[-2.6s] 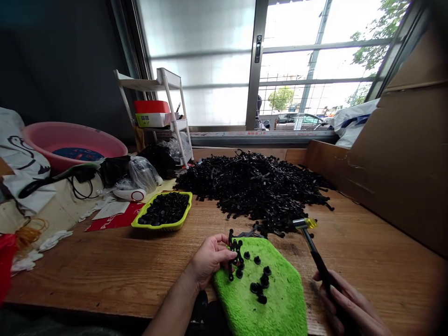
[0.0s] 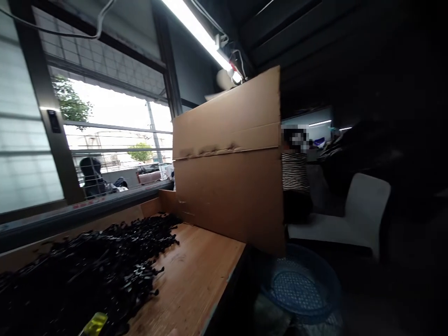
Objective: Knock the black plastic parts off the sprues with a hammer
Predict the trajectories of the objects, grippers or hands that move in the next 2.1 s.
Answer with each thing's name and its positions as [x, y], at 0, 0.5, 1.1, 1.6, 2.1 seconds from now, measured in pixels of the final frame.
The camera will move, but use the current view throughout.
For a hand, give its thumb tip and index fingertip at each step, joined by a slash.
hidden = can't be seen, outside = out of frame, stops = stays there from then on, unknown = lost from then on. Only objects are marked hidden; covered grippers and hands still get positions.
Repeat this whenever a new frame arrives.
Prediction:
hammer with yellow and black head: hidden hidden [155, 328] [152, 334] outside

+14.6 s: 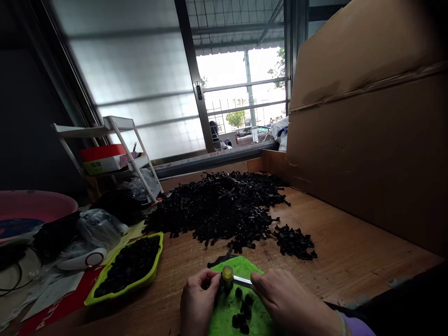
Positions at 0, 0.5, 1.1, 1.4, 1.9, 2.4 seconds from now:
hammer with yellow and black head: [247, 283] [295, 282] [292, 288] [286, 285] [270, 279] [260, 284]
black plastic sprue with parts: [220, 284] [219, 287] [228, 295] stops
right hand: [253, 284]/[264, 299] [306, 292]/[298, 301] [305, 300]/[301, 313] [296, 291]/[292, 308] [275, 282]/[282, 301] [264, 284]/[274, 300]

